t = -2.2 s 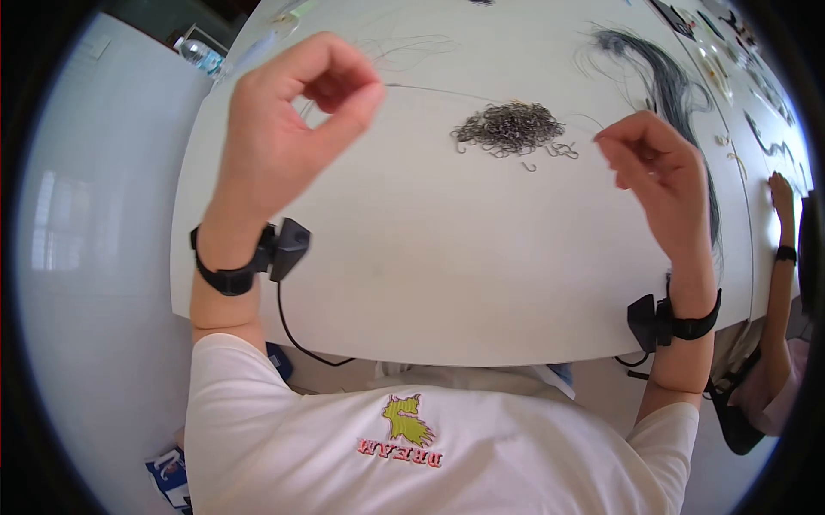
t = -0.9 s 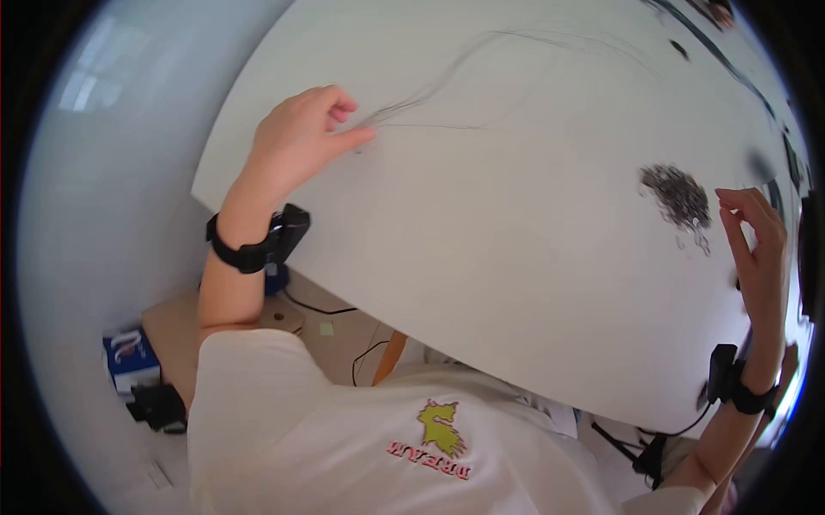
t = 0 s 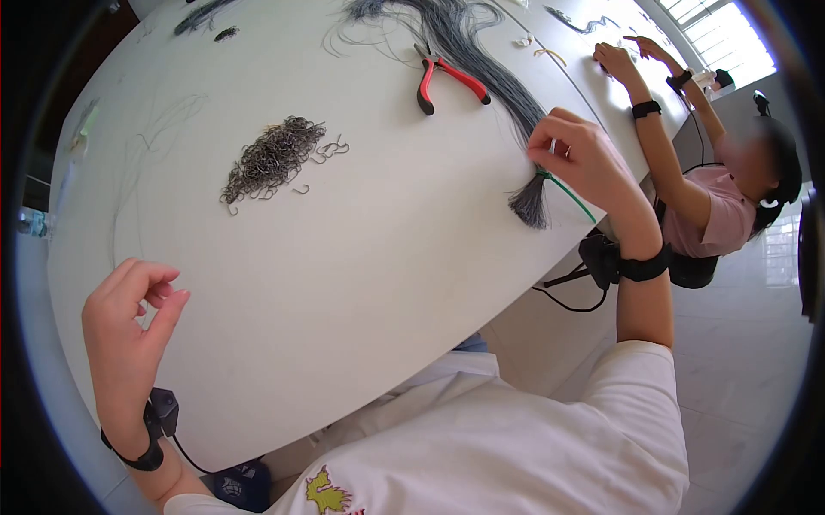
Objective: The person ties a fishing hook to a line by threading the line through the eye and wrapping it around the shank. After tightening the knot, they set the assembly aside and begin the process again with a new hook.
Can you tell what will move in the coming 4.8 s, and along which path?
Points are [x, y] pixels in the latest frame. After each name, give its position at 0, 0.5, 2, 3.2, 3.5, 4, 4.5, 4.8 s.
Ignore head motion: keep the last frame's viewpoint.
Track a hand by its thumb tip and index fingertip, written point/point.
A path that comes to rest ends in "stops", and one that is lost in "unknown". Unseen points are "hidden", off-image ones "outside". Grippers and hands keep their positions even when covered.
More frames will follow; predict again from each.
thin gray fishing line strand: hidden hidden [245, 231] [241, 307] [156, 269] [156, 253] stops
left hand: [173, 297]/[162, 283] [254, 299]/[244, 286] [154, 291]/[154, 296] [241, 243]/[246, 211] [272, 196]/[274, 199] [262, 210]/[268, 211] [262, 211]/[274, 197] [262, 205]/[271, 199]
right hand: [539, 157]/[542, 151] [540, 164]/[546, 158] [397, 181]/[403, 180] [285, 206]/[281, 206] [309, 186]/[314, 180] [290, 199]/[295, 184] [284, 195]/[298, 190] [291, 192]/[304, 191]

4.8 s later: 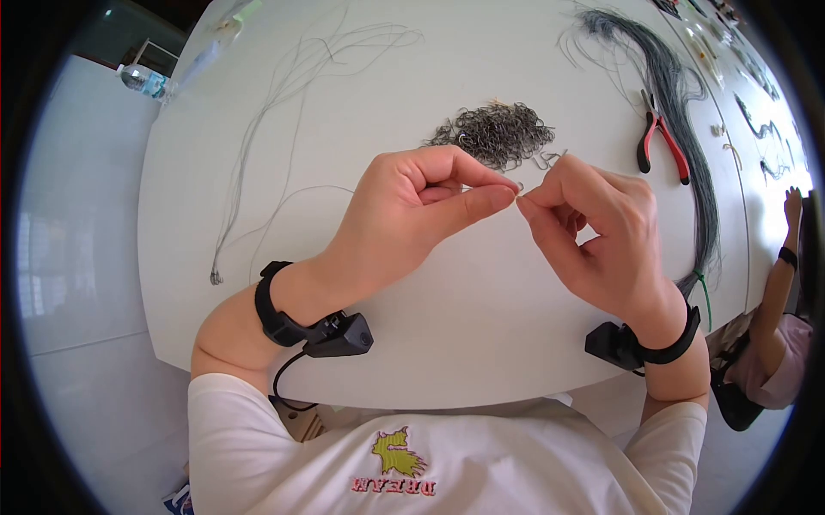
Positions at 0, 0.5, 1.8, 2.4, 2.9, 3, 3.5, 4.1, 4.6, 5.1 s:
thin gray fishing line strand: [327, 187] [326, 183] [322, 178] [325, 181] [325, 182] [324, 182] [321, 182] [318, 188] [306, 182] hidden
small metal fishing hook: hidden hidden [506, 175] [507, 172] [510, 173] [512, 180] [512, 196] [507, 197] [500, 167] [496, 171]
left hand: [496, 197]/[502, 192] [490, 170]/[492, 178] [498, 212]/[491, 214] [498, 187]/[503, 187] [500, 186]/[505, 190] [503, 190]/[506, 195] [504, 205]/[503, 212] [494, 195]/[492, 217] [492, 174]/[486, 173] [502, 162]/[492, 164]
right hand: [537, 202]/[560, 214] [547, 181]/[567, 179] [520, 179]/[526, 176] [511, 155]/[513, 173] [519, 162]/[527, 156] [532, 167]/[533, 153] [534, 188]/[531, 186] [530, 193]/[533, 191] [548, 161]/[547, 160] [551, 170]/[536, 167]

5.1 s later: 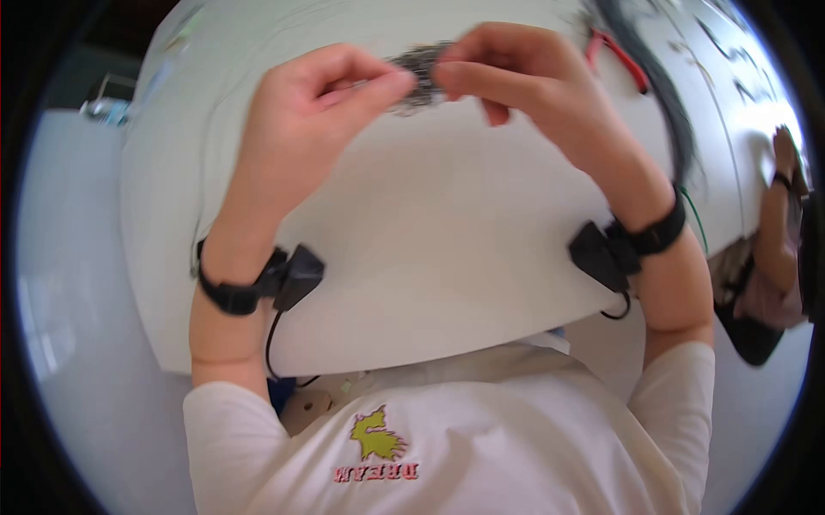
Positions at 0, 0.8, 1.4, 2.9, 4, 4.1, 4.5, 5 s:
thin gray fishing line strand: hidden hidden [228, 154] [227, 161] [238, 160] [237, 161] [239, 153] [247, 161]
left hand: [399, 80]/[395, 87] [380, 97]/[374, 101] [377, 91]/[375, 99] [375, 86]/[389, 94] [381, 84]/[407, 96] [383, 85]/[409, 96] [380, 83]/[411, 93] [400, 103]/[409, 112]
right hand: [445, 72]/[440, 79] [459, 60]/[473, 60] [418, 103]/[425, 101] [427, 97]/[428, 91] [426, 96]/[437, 93] [428, 98]/[438, 94] [435, 99]/[447, 95] [433, 110]/[452, 103]

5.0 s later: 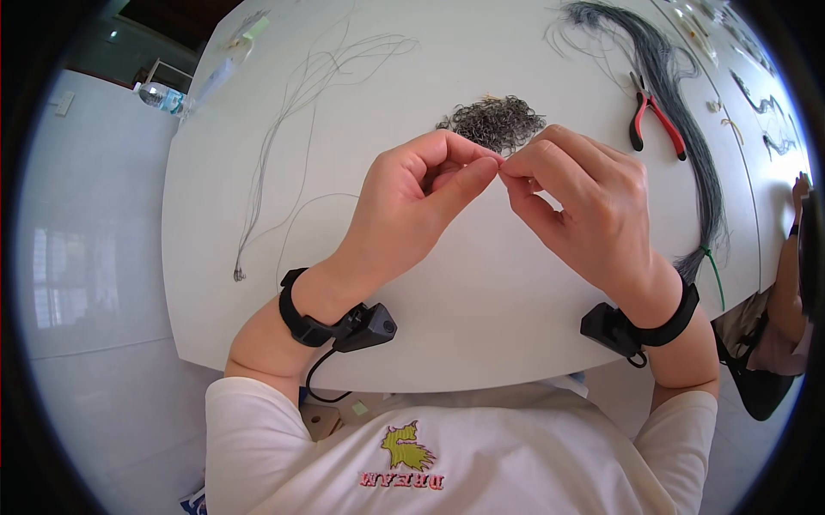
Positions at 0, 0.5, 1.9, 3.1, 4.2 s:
thin gray fishing line strand: [338, 194] [334, 196] [332, 195] [332, 197] [322, 217]
left hand: [487, 166]/[491, 173] [485, 158]/[485, 166] [484, 165]/[485, 168] [487, 166]/[481, 170] [474, 137]/[481, 143]
right hand: [515, 177]/[535, 176] [513, 168]/[526, 167] [515, 176]/[522, 164] [518, 177]/[529, 180] [468, 231]/[439, 182]

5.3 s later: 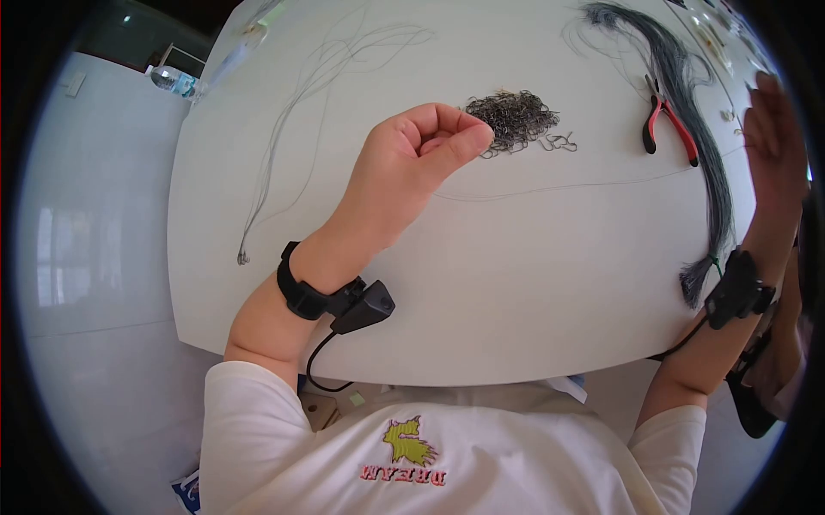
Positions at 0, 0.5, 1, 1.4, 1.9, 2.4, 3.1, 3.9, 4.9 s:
thin gray fishing line strand: [567, 187] [487, 222] [491, 224] [487, 221] [497, 238] [637, 200] [636, 196] [631, 190] [487, 216]
small metal fishing hook: hidden [510, 159] [513, 161] [505, 155] [537, 211] [544, 214] [539, 207] hidden [513, 177]
left hand: [485, 134]/[480, 136] [499, 155]/[495, 160] [502, 158]/[498, 162] [495, 152]/[492, 157] [518, 210]/[514, 202] [522, 215]/[518, 209] [511, 206]/[510, 200] [507, 201]/[507, 199] [492, 175]/[490, 170]

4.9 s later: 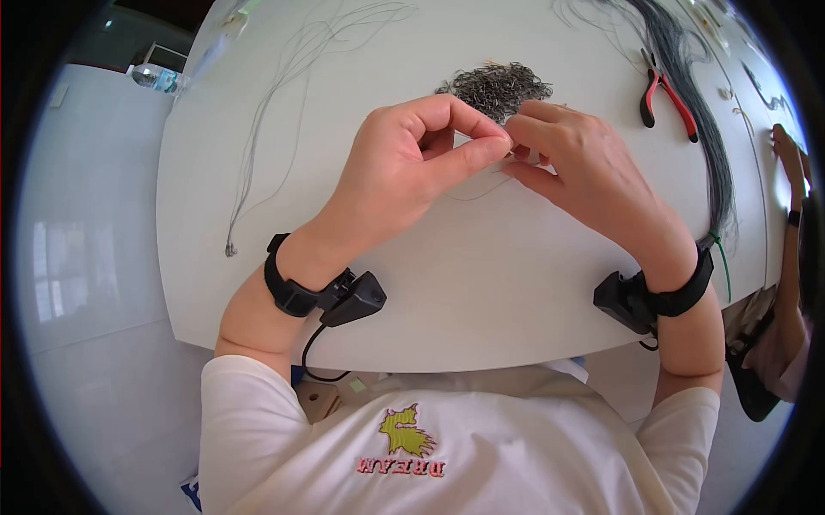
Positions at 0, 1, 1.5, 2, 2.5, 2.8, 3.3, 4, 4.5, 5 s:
thin gray fishing line strand: [483, 194] [516, 157] [513, 164] [503, 171] [513, 164] [470, 196] [474, 200] stops
small metal fishing hook: [511, 153] [510, 139] [513, 140] [515, 145] [509, 142] [508, 138] [509, 134] [515, 139] [511, 144] [507, 146]
left hand: [488, 151]/[486, 146] [493, 136]/[494, 130] [495, 137]/[496, 130] [485, 146]/[492, 139] [480, 142]/[484, 134] [483, 139]/[488, 134] [494, 131]/[495, 137] [497, 124]/[506, 136] [499, 149]/[491, 141] [499, 146]/[491, 143]
right hand: [518, 162]/[525, 155] [558, 117]/[553, 107] [559, 128]/[561, 123] [553, 149]/[558, 144] [559, 147]/[552, 122] [538, 151]/[539, 124] [525, 146]/[546, 141] [547, 149]/[548, 149] [546, 155]/[545, 153] [541, 156]/[541, 153]

